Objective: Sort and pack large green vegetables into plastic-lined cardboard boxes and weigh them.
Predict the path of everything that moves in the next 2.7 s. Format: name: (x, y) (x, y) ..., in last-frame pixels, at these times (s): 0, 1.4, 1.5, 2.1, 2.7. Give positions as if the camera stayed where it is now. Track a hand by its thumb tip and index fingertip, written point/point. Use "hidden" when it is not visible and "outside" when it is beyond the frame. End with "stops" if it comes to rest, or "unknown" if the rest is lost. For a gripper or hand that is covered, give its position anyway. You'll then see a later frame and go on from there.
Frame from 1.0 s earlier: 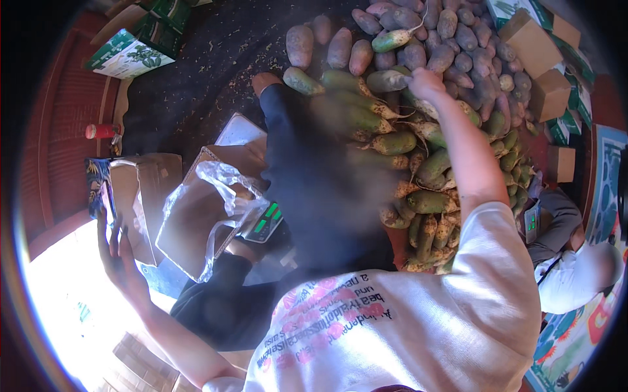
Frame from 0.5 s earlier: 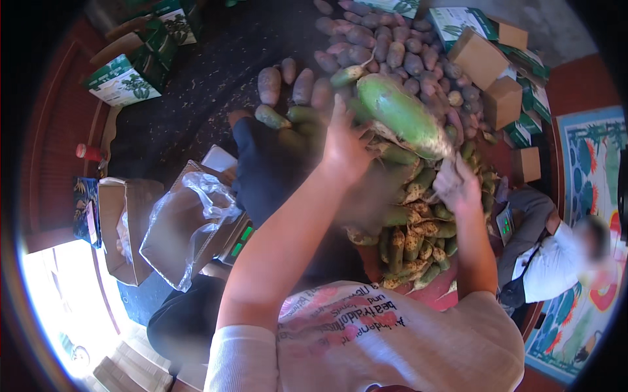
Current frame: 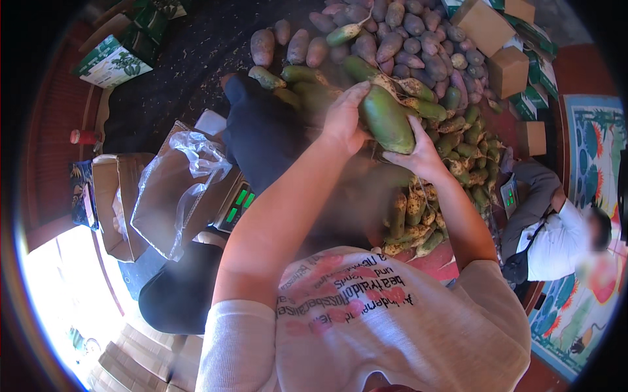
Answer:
large green radish: (387, 119) (129, 174) (129, 176) (151, 210) hidden
left hand: (364, 83)/(374, 84) (142, 206)/(136, 189) (142, 204)/(137, 187) (146, 207)/(143, 193) (147, 212)/(146, 198)
right hand: (386, 155)/(400, 111) (124, 177)/(148, 170) (115, 167)/(144, 175) (152, 227)/(161, 197) (188, 197)/(190, 192)

